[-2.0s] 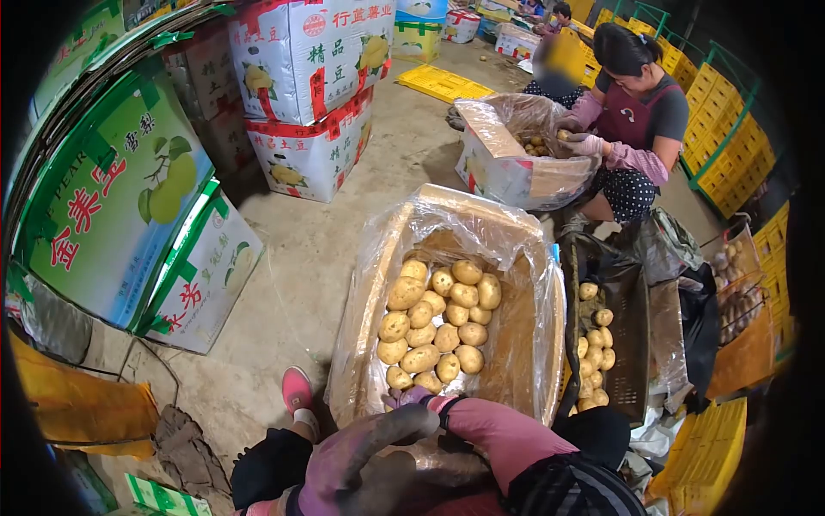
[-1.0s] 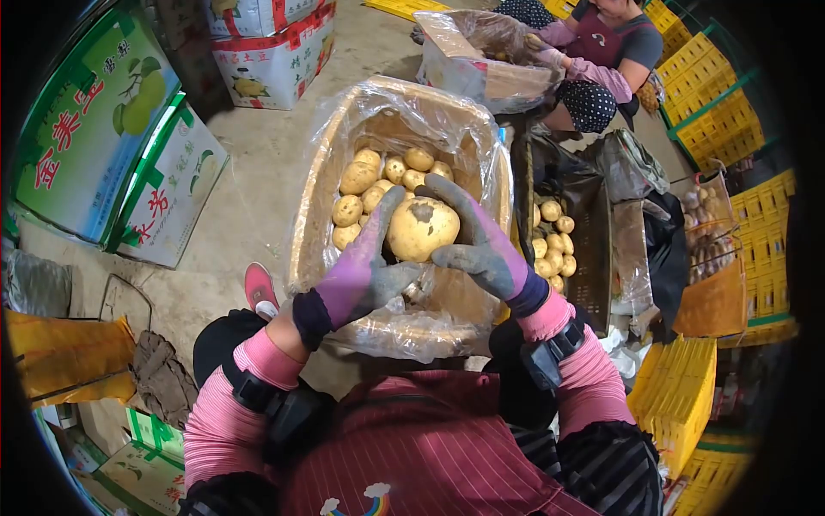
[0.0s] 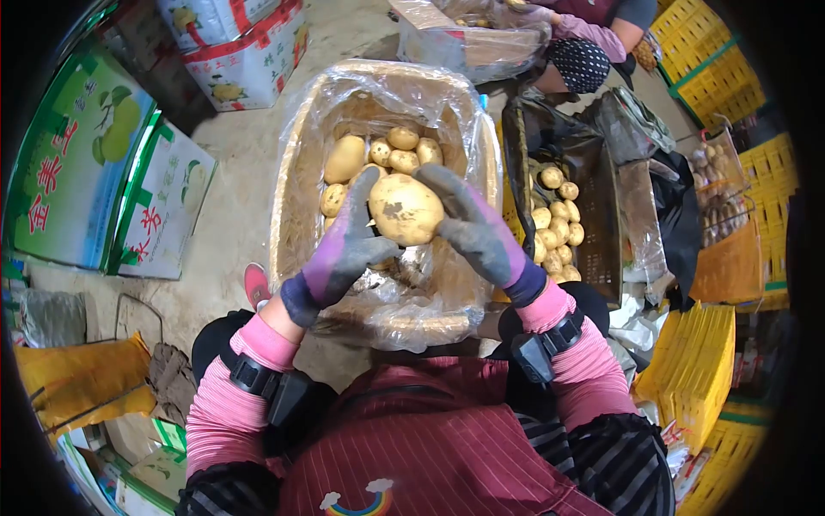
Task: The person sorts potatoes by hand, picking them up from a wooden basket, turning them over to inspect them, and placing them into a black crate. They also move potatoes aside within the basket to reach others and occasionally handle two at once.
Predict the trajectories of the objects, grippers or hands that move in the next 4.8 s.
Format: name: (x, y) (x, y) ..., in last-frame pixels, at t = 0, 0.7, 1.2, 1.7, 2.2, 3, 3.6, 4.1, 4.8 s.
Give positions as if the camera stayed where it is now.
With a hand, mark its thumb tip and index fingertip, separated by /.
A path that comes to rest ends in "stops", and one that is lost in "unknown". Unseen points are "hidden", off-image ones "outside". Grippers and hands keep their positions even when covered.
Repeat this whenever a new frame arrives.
round potato with dirt patches: (406, 209) (549, 186) hidden hidden hidden hidden hidden hidden hidden
smooth yellow potato: (377, 256) (377, 256) (377, 256) (372, 241) (366, 223) (359, 218) (350, 210) (398, 178) (382, 196)
round yellow potato: (349, 253) (349, 253) (349, 253) (338, 248) (354, 253) (376, 259) (408, 269) (422, 237) (438, 239)
left hand: (402, 247)/(377, 176) (388, 200)/(397, 185) (216, 214)/(247, 168) (144, 226)/(164, 192) (161, 229)/(176, 201) (211, 239)/(204, 206) (330, 223)/(334, 179) (350, 185)/(365, 176) (374, 201)/(376, 176)
right hand: (441, 222)/(426, 171) (539, 193)/(550, 166) (421, 179)/(412, 153) (351, 264)/(334, 258) (348, 216)/(343, 218) (351, 246)/(348, 234) (376, 222)/(354, 210) (424, 172)/(388, 172) (433, 202)/(423, 162)

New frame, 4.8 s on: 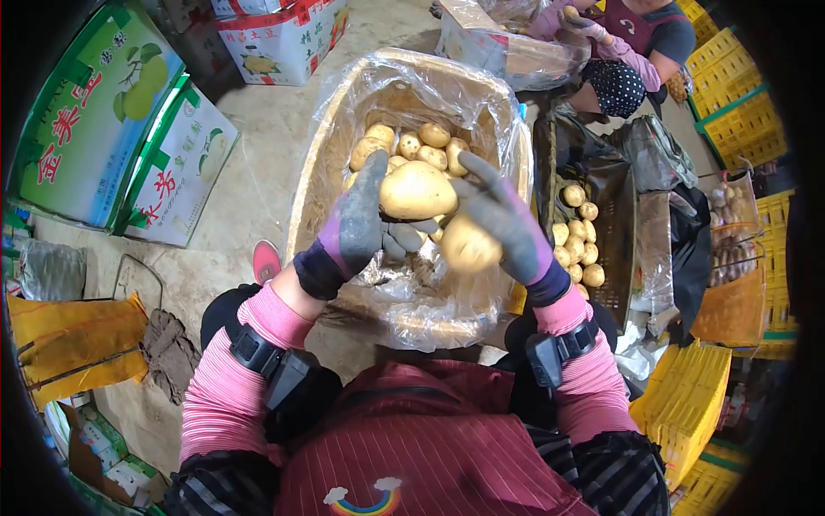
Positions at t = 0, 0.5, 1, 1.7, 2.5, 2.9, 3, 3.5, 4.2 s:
smooth yellow potato: (418, 191) (555, 195) hidden hidden hidden hidden hidden hidden hidden
round yellow potato: (470, 244) (553, 250) hidden hidden hidden hidden hidden hidden hidden
long dirt-speckled potato: (383, 223) (383, 223) (383, 223) (386, 199) (379, 217) (411, 212) (408, 218) (400, 214) (585, 213)
left hand: (413, 196)/(415, 170) (423, 189)/(442, 207) (269, 156)/(314, 140) (216, 155)/(244, 156) (391, 241)/(356, 163) (365, 206)/(371, 145) (384, 221)/(387, 163) (394, 199)/(375, 159) (351, 182)/(352, 154)
right hand: (474, 205)/(466, 163) (564, 203)/(537, 194) (593, 188)/(589, 175) (383, 223)/(383, 217) (399, 201)/(380, 184) (443, 195)/(391, 198) (451, 190)/(399, 195) (434, 209)/(410, 183) (598, 208)/(592, 199)

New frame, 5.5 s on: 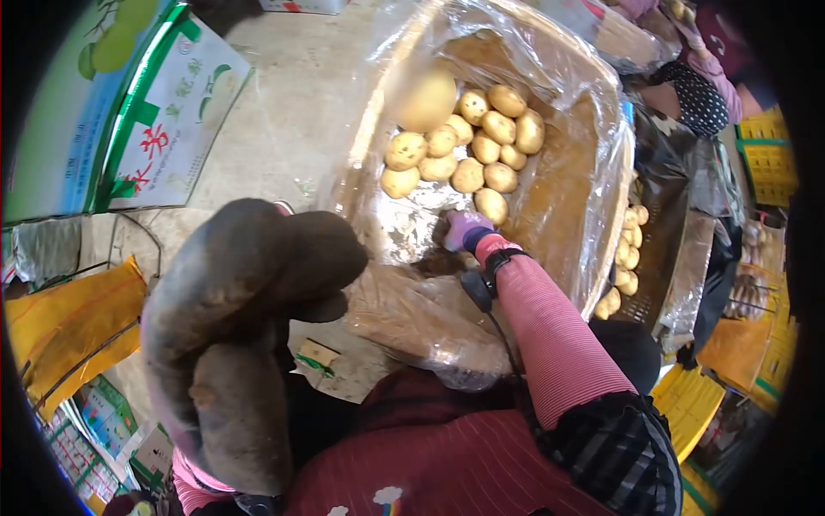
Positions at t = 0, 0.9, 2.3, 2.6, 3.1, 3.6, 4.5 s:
pale oval potato: hidden (481, 242) (582, 276) (579, 268) (563, 308) hidden hidden
oval spotted potato: (490, 205) (476, 207) (652, 290) (651, 279) (625, 307) (672, 267) hidden
left hand: (276, 289)/(268, 245) (323, 409)/(370, 220) (587, 247)/(570, 227) (553, 240)/(534, 230) (599, 347)/(643, 246) (337, 342)/(360, 111) (94, 330)/(130, 168)
right hand: (451, 232)/(451, 218) (469, 213)/(482, 190) (693, 267)/(648, 219) (693, 262)/(626, 211) (669, 277)/(598, 238) (672, 255)/(676, 244) (401, 148)/(420, 139)

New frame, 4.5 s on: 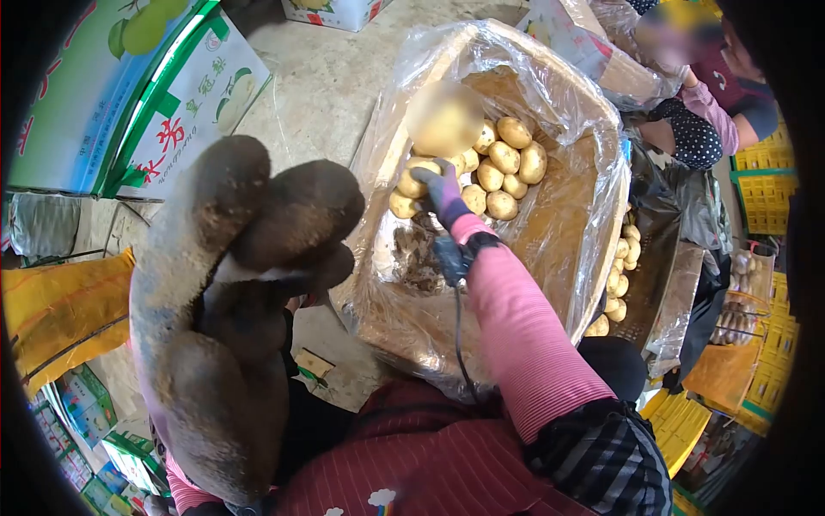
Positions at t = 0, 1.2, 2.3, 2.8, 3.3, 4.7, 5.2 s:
pale potato with dark spots: (418, 178) (468, 190) hidden hidden hidden hidden hidden
round yellow potato: hidden (501, 243) (626, 296) hidden hidden hidden hidden
large oblong tan potato: (447, 138) (447, 138) (447, 138) (476, 182) (466, 180) (641, 293) (664, 255)
left hand: (186, 300)/(223, 148) (415, 263)/(434, 185) (572, 316)/(569, 252) (352, 307)/(369, 146) (347, 312)/(311, 174) (592, 332)/(589, 271) (273, 309)/(351, 141)
right hand: (414, 170)/(431, 163) (499, 189)/(472, 191) (636, 299)/(636, 288) (471, 203)/(468, 158) (461, 173)/(474, 160) (655, 290)/(643, 283) (599, 174)/(593, 140)

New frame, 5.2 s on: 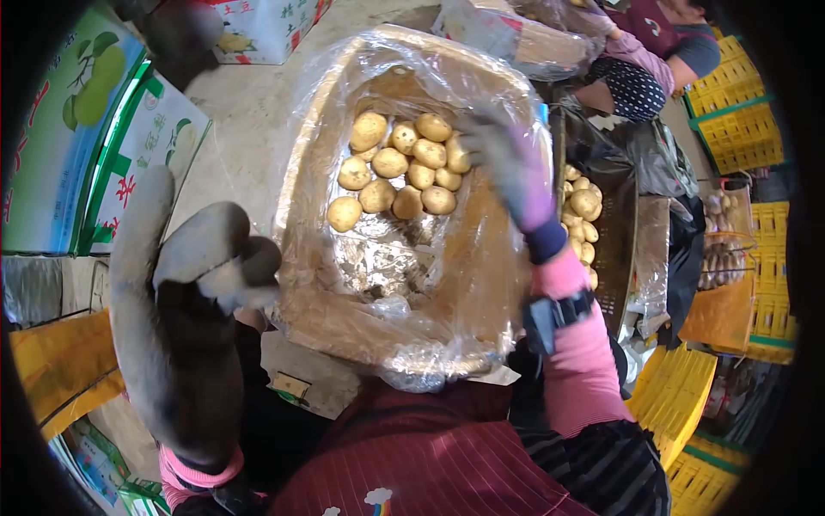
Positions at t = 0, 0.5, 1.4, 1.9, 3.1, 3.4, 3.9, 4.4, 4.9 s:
large potato with dirt streak: (367, 130) (372, 122) (425, 226) (596, 238) hidden hidden hidden hidden hidden
plump golden potato: (433, 126) (433, 126) (433, 126) (433, 126) (438, 130) (475, 158) (525, 177) (493, 183) (606, 177)
left hand: (125, 273)/(177, 179) (159, 241)/(184, 191) (428, 275)/(377, 164) (505, 278)/(507, 228) (455, 134)/(436, 118) (477, 149)/(477, 141) (551, 178)/(535, 143) (502, 191)/(495, 150) (442, 171)/(433, 169)
right hand: (482, 139)/(474, 109) (352, 146)/(362, 116) (489, 253)/(413, 174) (622, 241)/(597, 195) (589, 159)/(552, 137) (562, 169)/(546, 144) (543, 212)/(548, 146) (527, 213)/(544, 155) (622, 191)/(609, 174)

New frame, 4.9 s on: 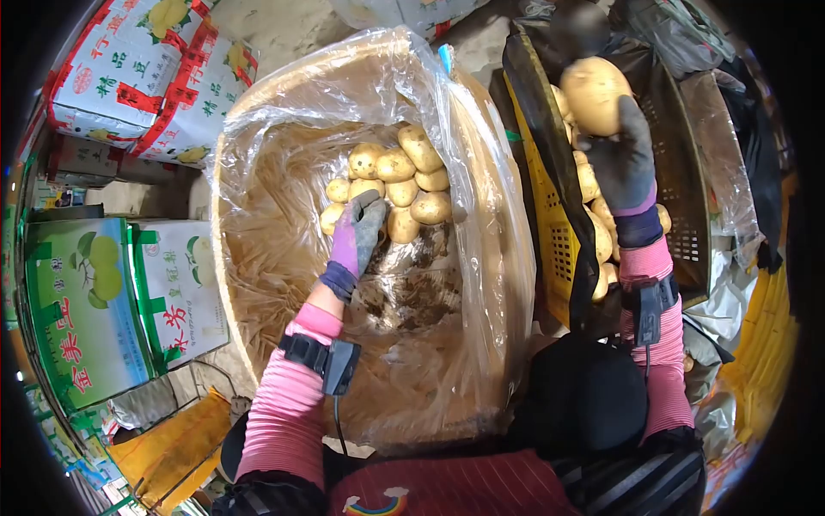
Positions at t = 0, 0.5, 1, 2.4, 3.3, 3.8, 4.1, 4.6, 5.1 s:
plump golden potato: (596, 95) (568, 85) hidden hidden hidden hidden hidden hidden hidden
oblong yellow potato: (419, 147) (415, 136) (371, 185) hidden hidden hidden hidden hidden hidden
smooth oval potato: (396, 165) (396, 165) (396, 165) (404, 151) (595, 132) (569, 104) hidden hidden hidden
oblong potato with dark eyes: (366, 160) (366, 160) (366, 160) (366, 160) (366, 160) (372, 157) (359, 186) (234, 440) (243, 384)
left hand: (380, 202)/(380, 197) (423, 147)/(404, 135) (360, 183)/(358, 160) (414, 152)/(388, 133) (349, 162)/(347, 164) (383, 156)/(353, 160) (330, 171)/(354, 171) (165, 447)/(230, 391) (217, 396)/(242, 343)
right hand: (629, 108)/(597, 87) (624, 117)/(606, 108) (604, 111)/(573, 84) (615, 107)/(590, 94) (631, 113)/(569, 96) (616, 115)/(588, 105) (606, 106)/(573, 89) outside/(142, 499) (253, 419)/(215, 365)

